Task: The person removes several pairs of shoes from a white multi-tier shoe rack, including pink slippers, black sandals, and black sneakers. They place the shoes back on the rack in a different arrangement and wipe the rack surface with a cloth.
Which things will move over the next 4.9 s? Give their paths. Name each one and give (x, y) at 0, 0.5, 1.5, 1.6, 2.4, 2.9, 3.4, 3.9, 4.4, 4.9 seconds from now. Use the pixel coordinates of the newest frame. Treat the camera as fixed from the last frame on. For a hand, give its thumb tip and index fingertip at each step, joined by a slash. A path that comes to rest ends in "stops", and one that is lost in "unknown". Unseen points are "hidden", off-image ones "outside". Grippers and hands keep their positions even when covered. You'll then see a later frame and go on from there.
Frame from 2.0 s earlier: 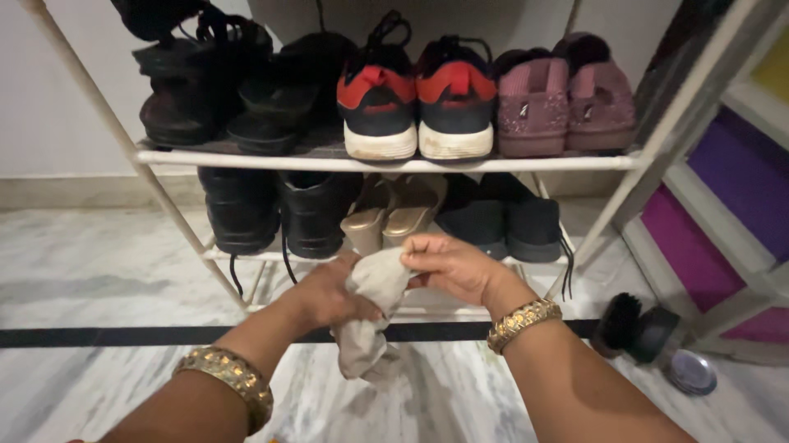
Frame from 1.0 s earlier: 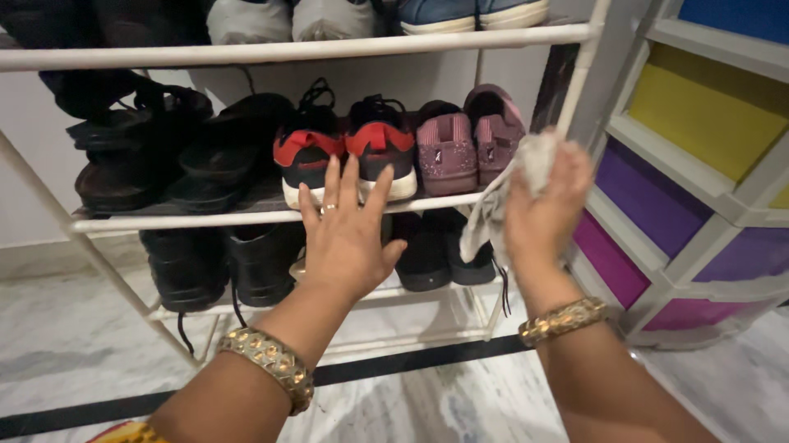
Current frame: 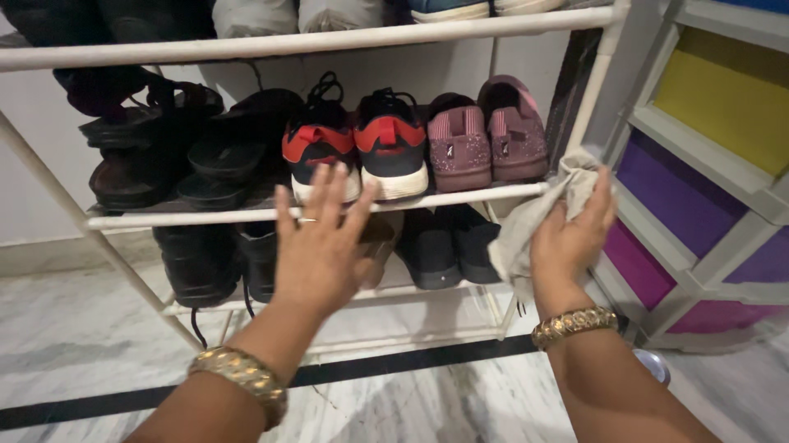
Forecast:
light grey cleaning cloth: (534, 221) (511, 212) (509, 213) (506, 217) (441, 192) (432, 182) (432, 197) (382, 247) (264, 364) (256, 332)
left hand: (369, 270)/(375, 182) (317, 264)/(285, 196) (278, 286)/(275, 203) (279, 288)/(273, 203) (352, 249)/(337, 178) (353, 256)/(338, 181) (315, 265)/(333, 191) (134, 316)/(151, 204) (249, 342)/(170, 194) (271, 249)/(284, 215)
right hand: (560, 199)/(602, 165) (524, 204)/(564, 164) (525, 202)/(560, 157) (525, 202)/(562, 158) (379, 209)/(386, 152) (363, 197)/(379, 158) (373, 204)/(385, 153) (354, 219)/(369, 180) (272, 226)/(265, 236) (310, 248)/(312, 204)

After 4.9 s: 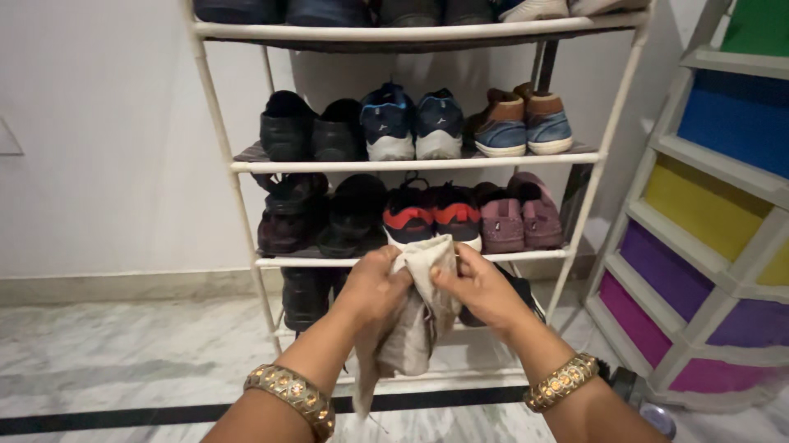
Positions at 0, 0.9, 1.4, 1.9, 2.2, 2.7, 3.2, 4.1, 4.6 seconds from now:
light grey cleaning cloth: (409, 314) (609, 385) (622, 432) stops
left hand: (412, 273)/(412, 257) (555, 321)/(516, 313) (571, 319)/(541, 322) (468, 273)/(452, 250) (421, 275)/(404, 249) (349, 282)/(360, 277) (358, 303)/(356, 277) (275, 289)/(255, 273) (308, 318)/(256, 287)
right hand: (435, 273)/(429, 251) (625, 354)/(618, 350) (617, 361)/(618, 353) (453, 289)/(432, 296) (429, 266)/(387, 270) (378, 299)/(365, 306) (387, 271)/(350, 277) (381, 307)/(408, 260) (434, 336)/(461, 276)

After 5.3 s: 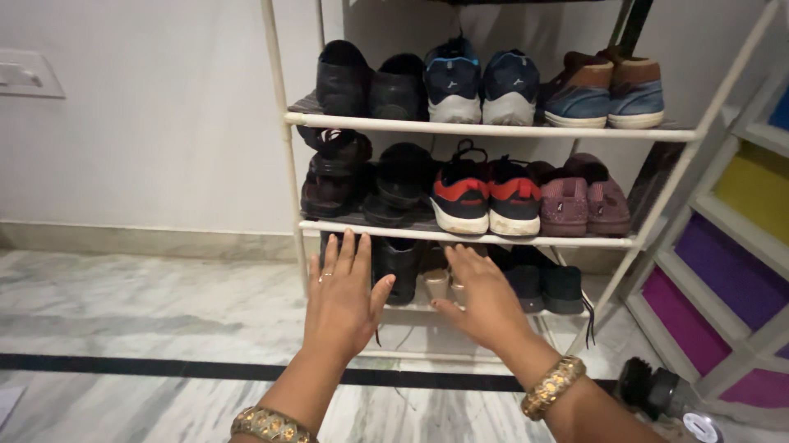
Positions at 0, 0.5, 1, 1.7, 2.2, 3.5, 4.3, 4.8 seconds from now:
left hand: (390, 278)/(362, 234) (394, 301)/(377, 252) (388, 310)/(372, 250) (378, 314)/(360, 245) (373, 231)/(350, 153) (402, 145)/(378, 90) (435, 34)/outside (396, 56)/outside
right hand: (438, 302)/(450, 247) (392, 328)/(399, 242) (383, 328)/(384, 246) (373, 335)/(369, 247) (400, 257)/(402, 162) (478, 184)/(479, 110) (505, 67)/outside (526, 70)/outside

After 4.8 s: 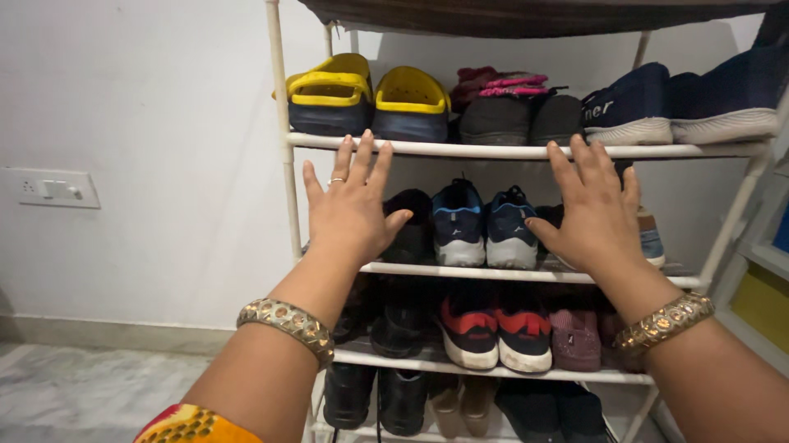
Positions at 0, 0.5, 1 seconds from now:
left hand: (409, 217)/(386, 145) (391, 239)/(359, 179) (404, 298)/(375, 226)
right hand: (530, 224)/(553, 145) (506, 250)/(528, 171) (464, 316)/(471, 234)

